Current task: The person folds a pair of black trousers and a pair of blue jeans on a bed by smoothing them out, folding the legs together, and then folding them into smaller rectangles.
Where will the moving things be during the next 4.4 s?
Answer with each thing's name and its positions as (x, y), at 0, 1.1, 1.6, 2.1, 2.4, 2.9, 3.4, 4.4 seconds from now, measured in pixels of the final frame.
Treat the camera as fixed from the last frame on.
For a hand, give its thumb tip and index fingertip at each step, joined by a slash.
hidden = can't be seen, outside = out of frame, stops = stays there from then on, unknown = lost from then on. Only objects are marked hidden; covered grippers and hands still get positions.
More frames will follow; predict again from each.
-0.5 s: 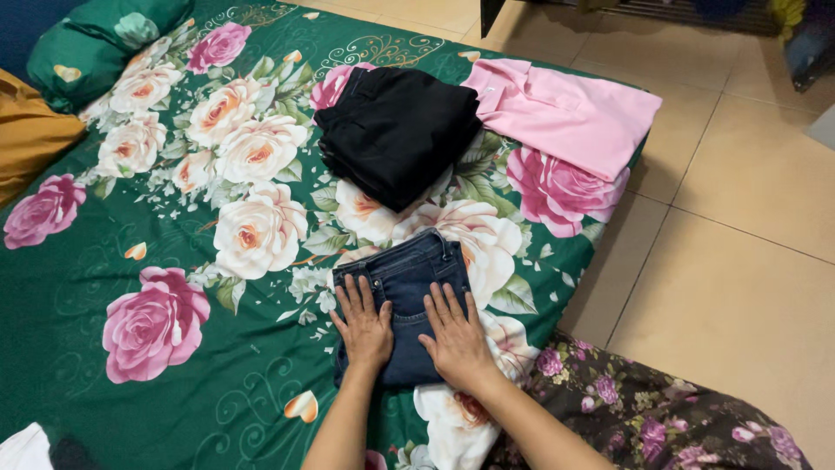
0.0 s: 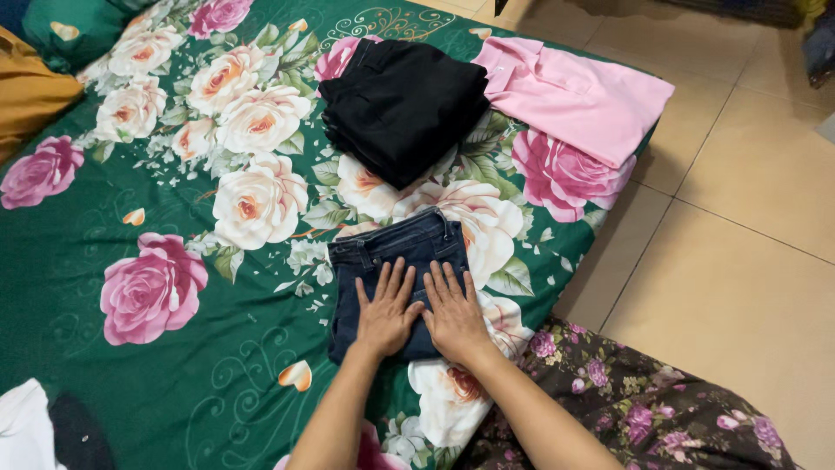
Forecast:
folded blue jeans: (399, 285) (399, 285) (399, 285) (399, 285) (399, 285) (399, 285) (398, 290) (323, 40)
left hand: (421, 302)/(410, 266) (372, 301)/(337, 281) (413, 296)/(380, 266) (411, 295)/(382, 265) (412, 297)/(381, 267) (420, 307)/(393, 278) (365, 297)/(328, 281) (295, 81)/(300, 76)
right hand: (424, 313)/(428, 273) (426, 312)/(433, 273) (427, 325)/(433, 285) (411, 295)/(423, 248) (419, 343)/(425, 292) (420, 306)/(428, 266) (425, 309)/(431, 271) (419, 265)/(428, 231)

